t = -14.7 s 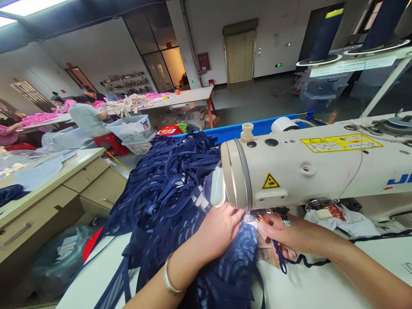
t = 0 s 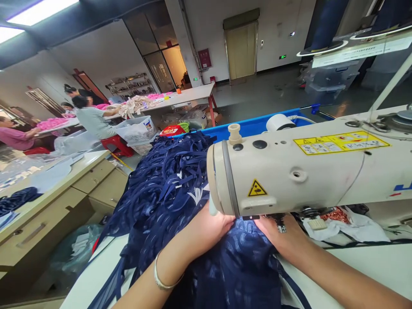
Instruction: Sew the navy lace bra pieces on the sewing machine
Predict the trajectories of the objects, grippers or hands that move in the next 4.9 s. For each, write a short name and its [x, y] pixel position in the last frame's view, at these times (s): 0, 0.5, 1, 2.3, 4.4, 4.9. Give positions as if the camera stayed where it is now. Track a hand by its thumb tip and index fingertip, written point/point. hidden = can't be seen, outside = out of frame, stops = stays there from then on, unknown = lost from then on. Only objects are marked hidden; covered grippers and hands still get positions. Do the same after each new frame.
navy lace bra piece: [245, 262] [245, 262] [244, 262] [240, 262] [226, 277] [212, 275]
left hand: [235, 220]/[234, 227] [233, 223]/[234, 224] [234, 225]/[237, 222] [234, 226]/[239, 218] [235, 233]/[229, 220] [231, 236]/[229, 213]

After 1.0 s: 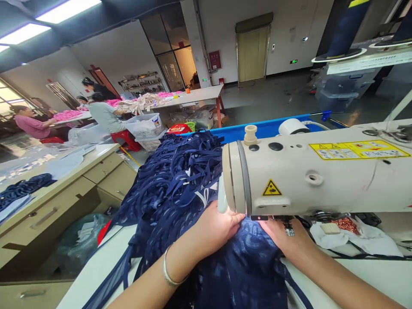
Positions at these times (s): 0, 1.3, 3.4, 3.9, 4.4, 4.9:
navy lace bra piece: [248, 262] [244, 262] [230, 274] [216, 270] [235, 269] [235, 269]
left hand: [240, 224]/[242, 222] [240, 225]/[244, 219] [241, 232]/[235, 219] [236, 235]/[235, 212] [251, 228]/[251, 226] [250, 228]/[248, 229]

